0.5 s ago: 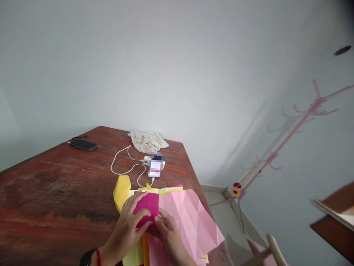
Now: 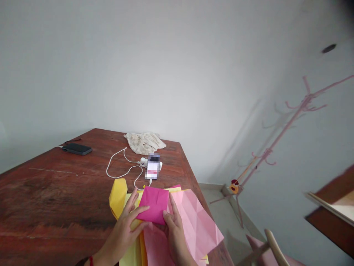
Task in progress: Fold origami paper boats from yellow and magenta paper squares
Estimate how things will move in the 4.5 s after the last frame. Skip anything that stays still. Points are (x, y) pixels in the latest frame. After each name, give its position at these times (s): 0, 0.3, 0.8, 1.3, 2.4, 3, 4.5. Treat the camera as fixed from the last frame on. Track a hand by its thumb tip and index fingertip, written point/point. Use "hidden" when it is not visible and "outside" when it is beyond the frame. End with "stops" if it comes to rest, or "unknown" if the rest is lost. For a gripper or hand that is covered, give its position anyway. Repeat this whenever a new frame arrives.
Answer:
magenta origami paper boat: (154, 205) (154, 205) (152, 204) (152, 208) (151, 210) (150, 215) (151, 210)
left hand: (145, 220)/(149, 208) (144, 217)/(146, 208) (142, 212)/(143, 207) (143, 213)/(143, 210) (141, 213)/(140, 212) (143, 213)/(141, 217) (141, 210)/(140, 207)
right hand: (164, 212)/(169, 197) (162, 213)/(171, 198) (167, 212)/(170, 196) (163, 215)/(162, 202) (164, 217)/(163, 209) (164, 211)/(165, 214) (167, 214)/(165, 211)

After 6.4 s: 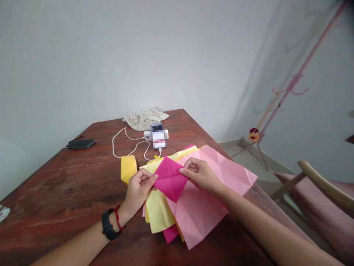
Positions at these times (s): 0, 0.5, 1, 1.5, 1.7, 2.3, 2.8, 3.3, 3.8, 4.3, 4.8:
magenta origami paper boat: (170, 178) (172, 183) (173, 182) (172, 182) (174, 185) (171, 184) (170, 182) (167, 177) stops
left hand: (158, 176)/(152, 180) (160, 180)/(163, 177) (166, 187)/(165, 174) (159, 180)/(162, 188) (161, 183)/(161, 196) (163, 186)/(163, 193) (163, 184)/(163, 192) (160, 181)/(160, 188) (162, 182)/(162, 189) (165, 185)/(160, 197) (164, 184)/(159, 194)
right hand: (179, 171)/(186, 171) (179, 170)/(182, 171) (179, 169)/(180, 172) (178, 173)/(180, 171) (179, 174)/(183, 176) (173, 195)/(174, 192) (171, 189)/(176, 188) (171, 193)/(177, 195) (172, 191)/(181, 196) (175, 177)/(180, 187) (175, 176)/(180, 186)

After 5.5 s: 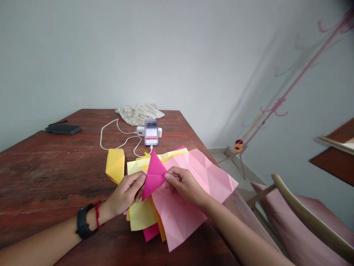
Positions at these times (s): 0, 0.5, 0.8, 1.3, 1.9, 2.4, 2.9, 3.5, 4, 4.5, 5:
magenta origami paper boat: (154, 175) (152, 179) (148, 175) (156, 182) (158, 187) (156, 187) (153, 189) (154, 184) (156, 167) (156, 170) (158, 175)
left hand: (146, 177)/(144, 193) (150, 185)/(151, 182) (147, 180)/(147, 174) (146, 186)/(154, 178) (152, 188)/(155, 190) (151, 182)/(152, 181) (149, 181)/(147, 183) (145, 176)/(143, 180) (141, 168)/(140, 171) (151, 180)/(151, 180) (151, 180)/(152, 189)
right hand: (164, 174)/(166, 183) (163, 175)/(162, 179) (162, 183)/(163, 169) (163, 181)/(163, 172) (160, 182)/(162, 173) (160, 180)/(163, 184) (157, 191)/(160, 188) (162, 177)/(163, 185) (176, 161)/(174, 163) (177, 160)/(172, 161) (166, 175)/(164, 172)

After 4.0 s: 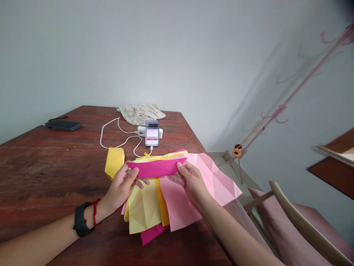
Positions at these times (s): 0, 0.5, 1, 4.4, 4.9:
magenta origami paper boat: (157, 168) (156, 172) (158, 177) hidden (152, 182)
left hand: (141, 169)/(139, 172) (150, 182)/(150, 181) (151, 182)/(151, 190) unknown
right hand: (177, 163)/(174, 165) (177, 163)/(173, 163) (166, 178)/(164, 174) unknown

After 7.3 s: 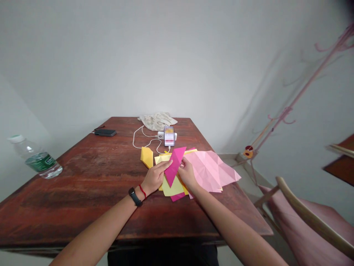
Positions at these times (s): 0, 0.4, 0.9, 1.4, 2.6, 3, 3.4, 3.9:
magenta origami paper boat: (174, 164) (172, 164) (172, 163) (170, 165) (175, 165) (174, 164) (176, 166) (177, 172)
yellow origami paper boat: (147, 157) (147, 157) (147, 155) (146, 158) (165, 160) (164, 160) (169, 164) (176, 166)
left hand: (163, 170)/(175, 162) (160, 166)/(170, 160) (153, 162)/(151, 153) (147, 157)/(145, 150) (163, 165)/(163, 153) (163, 165)/(162, 153) (167, 170)/(168, 157) (177, 185)/(177, 160)
right hand: (173, 165)/(175, 161) (173, 163)/(175, 168) (171, 168)/(172, 169) (169, 169)/(169, 171) (172, 165)/(171, 164) stops

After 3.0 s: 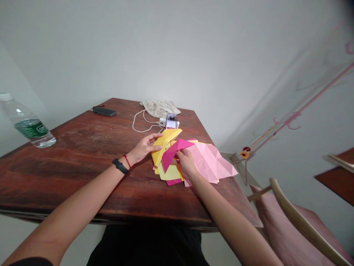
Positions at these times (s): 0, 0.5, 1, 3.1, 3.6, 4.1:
magenta origami paper boat: (174, 151) (175, 153) (175, 159) (125, 132) stops
yellow origami paper boat: (165, 143) (169, 147) (178, 150) (117, 135) stops
creased light pink paper sheet: (208, 162) (208, 162) (208, 162) (186, 162) (181, 164) (170, 133)
left hand: (162, 148)/(163, 137) (166, 154)/(169, 142) (175, 170)/(178, 145) (164, 145)/(167, 150) (171, 148)/(178, 141) (160, 120)/(157, 113)

